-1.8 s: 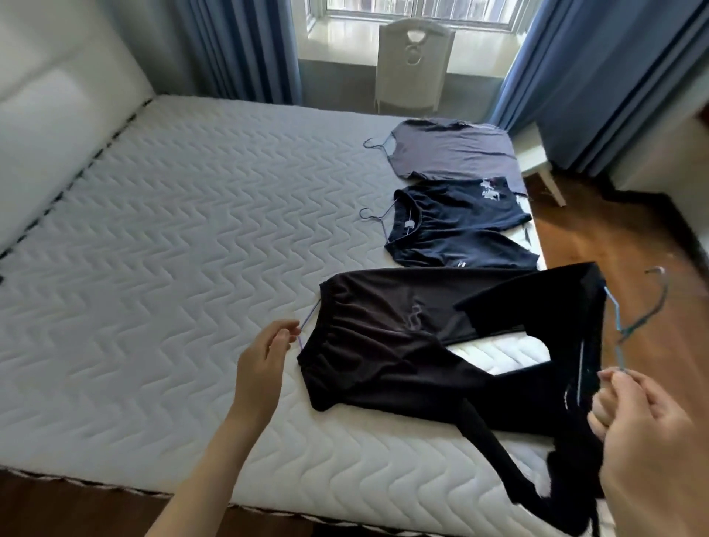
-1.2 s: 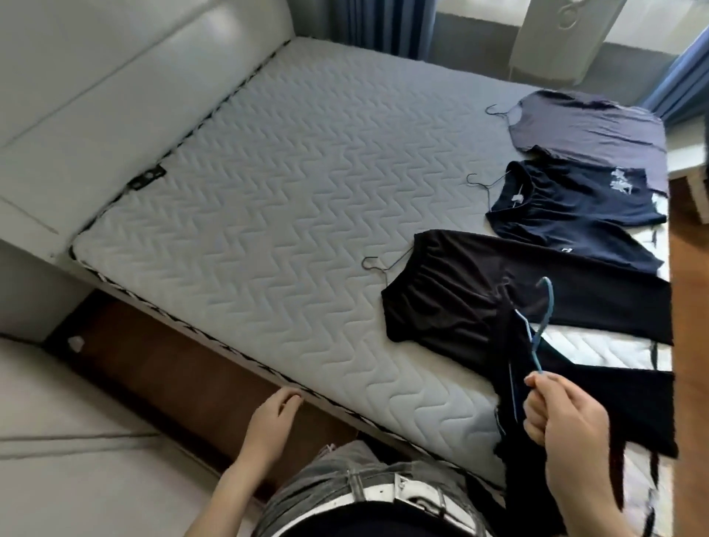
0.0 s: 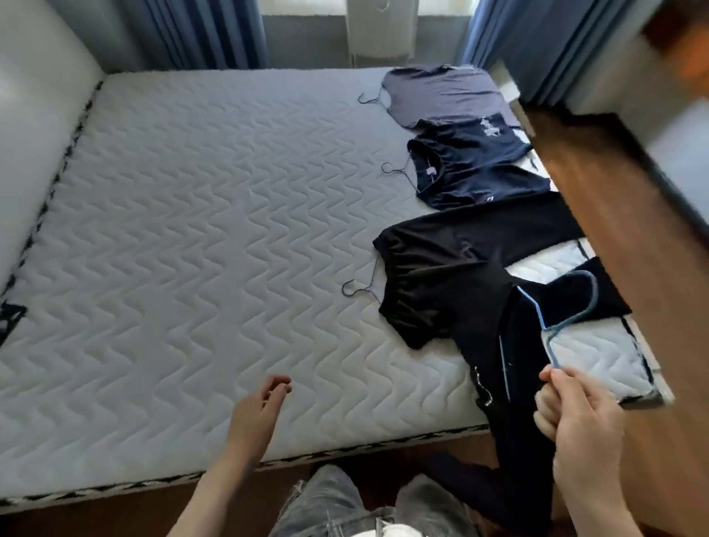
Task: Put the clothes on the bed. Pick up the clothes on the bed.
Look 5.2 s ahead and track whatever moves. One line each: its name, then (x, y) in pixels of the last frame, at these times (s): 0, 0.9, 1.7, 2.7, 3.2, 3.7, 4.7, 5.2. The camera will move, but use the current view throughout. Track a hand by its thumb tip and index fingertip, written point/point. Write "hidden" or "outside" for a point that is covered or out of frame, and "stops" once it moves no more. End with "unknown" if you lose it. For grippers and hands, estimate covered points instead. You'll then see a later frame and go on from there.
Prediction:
black T-shirt on blue hanger: (523, 404) outside (301, 371) (304, 344) (292, 343) stops
left hand: (286, 384)/(294, 386) (235, 388)/(245, 394) (198, 301)/(201, 290) (199, 304)/(202, 290) (195, 291)/(200, 288) (157, 376)/(166, 382) (352, 415)/(361, 429) (640, 401)/(643, 413)
right hand: (555, 372)/(543, 384) outside (263, 284)/(256, 287) (260, 255)/(257, 262) (261, 272)/(256, 274) (299, 467)/(282, 455) outside outside

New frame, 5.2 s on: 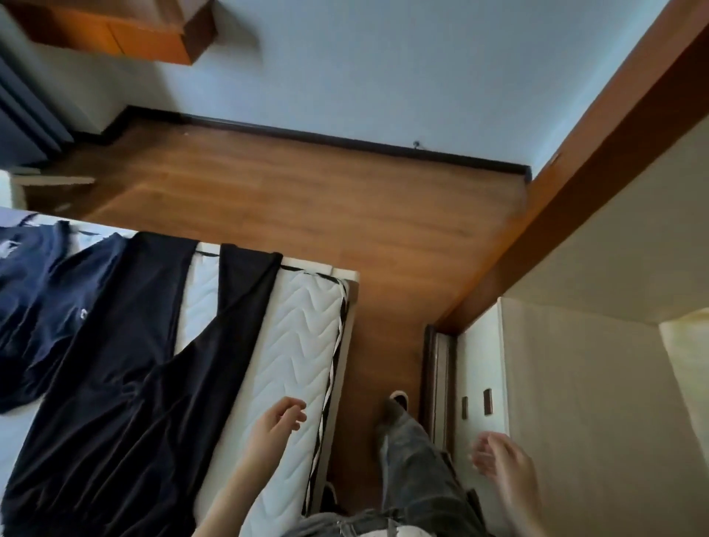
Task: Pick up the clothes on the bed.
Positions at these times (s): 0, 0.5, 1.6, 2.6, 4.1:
navy shorts on purple hanger: (44, 304) (44, 304) (44, 304) (44, 304) (42, 329)
left hand: (297, 411)/(308, 414) (316, 267)/(327, 271) (276, 118)/(282, 113) (115, 151)/(112, 144) outside
right hand: (487, 440)/(474, 441) (461, 208)/(452, 212) (309, 58)/(309, 64) (75, 96)/(78, 99) outside

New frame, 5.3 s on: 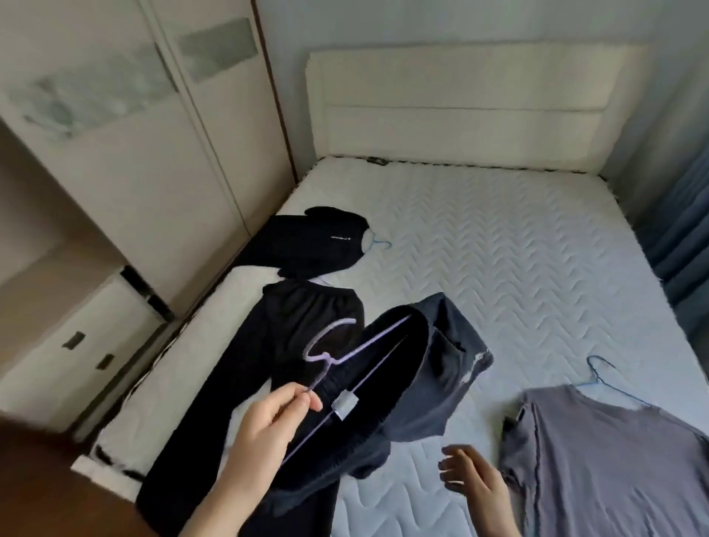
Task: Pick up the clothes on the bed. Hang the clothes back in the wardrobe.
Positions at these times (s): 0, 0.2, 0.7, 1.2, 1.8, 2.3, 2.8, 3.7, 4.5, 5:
navy shorts on purple hanger: (377, 399) (299, 450) outside outside outside outside (43, 288) hidden hidden hidden
left hand: (306, 395)/(318, 413) (205, 492)/(214, 517) outside outside outside outside outside unknown
right hand: (458, 457)/(441, 461) (407, 475)/(395, 486) (256, 505)/(241, 520) outside outside outside (94, 319)/(89, 318) unknown

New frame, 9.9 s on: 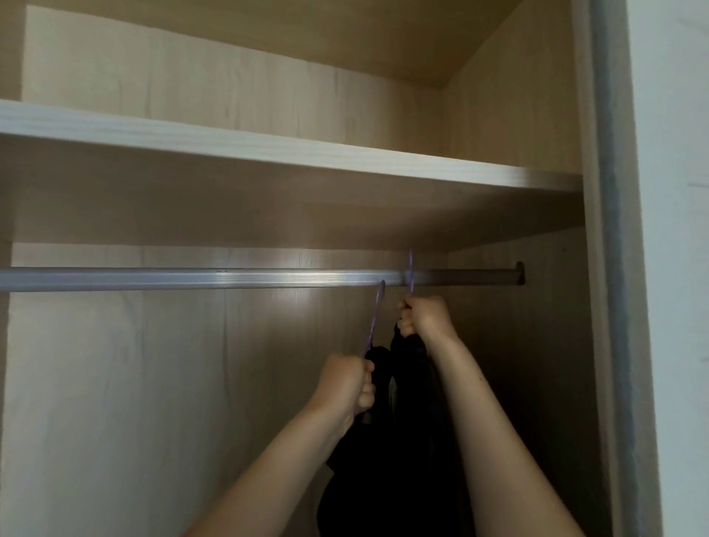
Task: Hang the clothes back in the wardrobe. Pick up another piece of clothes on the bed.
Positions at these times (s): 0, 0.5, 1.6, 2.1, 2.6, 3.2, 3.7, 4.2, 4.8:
navy shorts on purple hanger: (360, 460) (359, 448) outside outside outside hidden hidden hidden hidden
black trousers on purple hanger: (430, 448) (429, 441) outside outside outside hidden hidden hidden hidden
left hand: (363, 373)/(366, 370) (357, 344)/(364, 340) (326, 411)/(340, 390) unknown
right hand: (409, 305)/(399, 312) (403, 313)/(394, 319) (414, 387)/(406, 378) unknown

